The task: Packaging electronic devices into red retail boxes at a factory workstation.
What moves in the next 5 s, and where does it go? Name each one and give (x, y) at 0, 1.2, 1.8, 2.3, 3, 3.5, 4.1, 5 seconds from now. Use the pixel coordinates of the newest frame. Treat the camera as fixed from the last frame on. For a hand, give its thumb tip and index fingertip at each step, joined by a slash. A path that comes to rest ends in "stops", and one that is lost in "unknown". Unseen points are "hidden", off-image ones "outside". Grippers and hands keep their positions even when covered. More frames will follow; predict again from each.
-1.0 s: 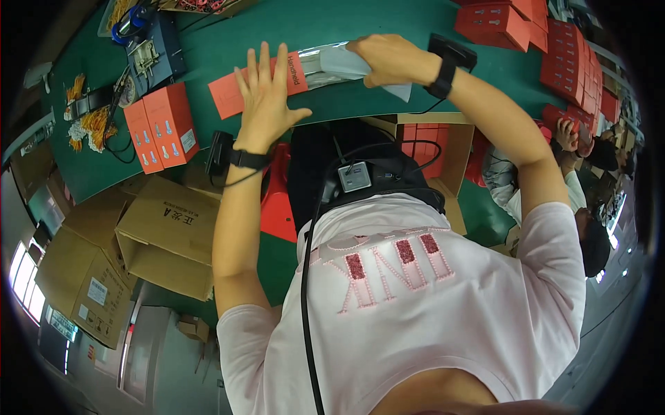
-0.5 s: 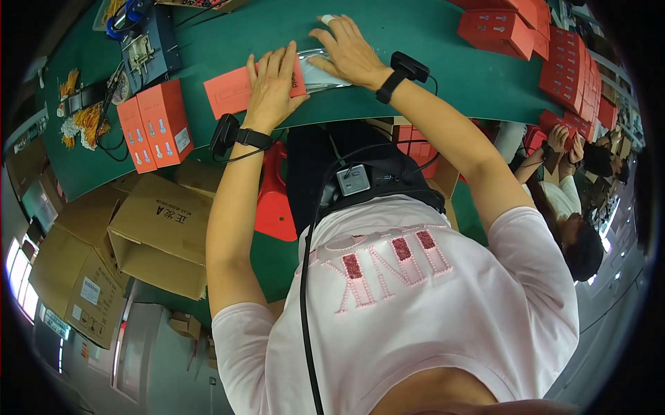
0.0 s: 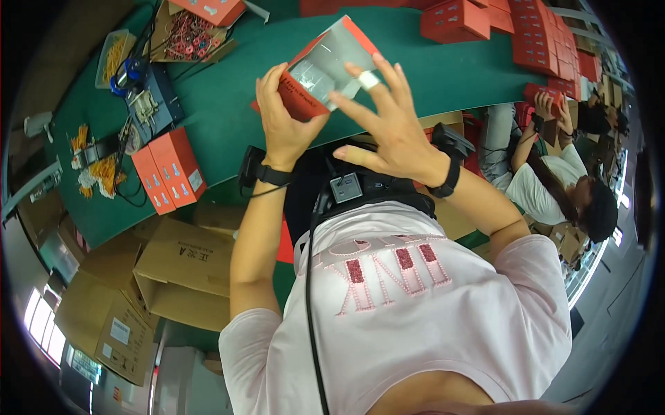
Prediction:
red handheld fan box: (315, 73) (345, 75) (362, 83) (377, 93) hidden hidden hidden hidden
plastic-wrapped handheld fan: (318, 77) (338, 85) hidden hidden hidden hidden hidden hidden
red handheld fan box: (179, 166) (179, 166) (179, 166) (179, 166) (179, 166) (195, 161) (277, 90) (299, 119)
left hand: (328, 108)/(289, 64) (366, 109)/(313, 56) (389, 107)/(336, 44) (399, 117)/(369, 50) (201, 199)/(200, 202) (206, 189)/(210, 185) (293, 138)/(272, 109) (320, 148)/(336, 90)
right hand: (341, 141)/(338, 90) (382, 75)/(377, 27) (378, 83)/(371, 49) (372, 117)/(382, 61) (353, 40)/outside (200, 145)/(198, 113) (283, 96)/(311, 42) (346, 135)/(351, 83)

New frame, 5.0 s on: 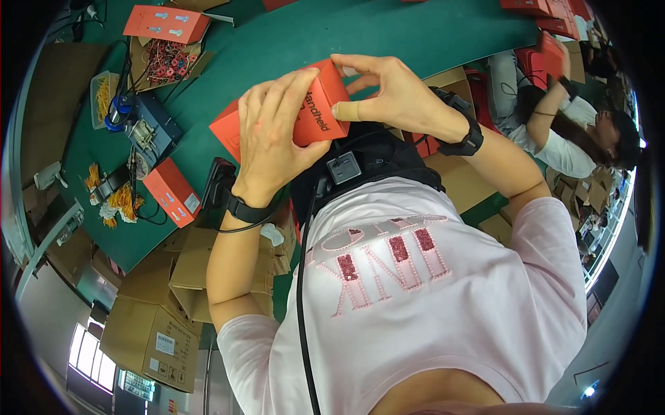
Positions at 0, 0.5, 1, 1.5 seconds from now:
red handheld fan box: (286, 110) (295, 122) (295, 120) (278, 112)
left hand: (318, 133)/(315, 71) (322, 149)/(324, 87) (301, 147)/(281, 89) (295, 131)/(257, 73)
right hand: (339, 115)/(335, 60) (342, 123)/(331, 77) (343, 86)/(303, 69) (327, 95)/(316, 87)

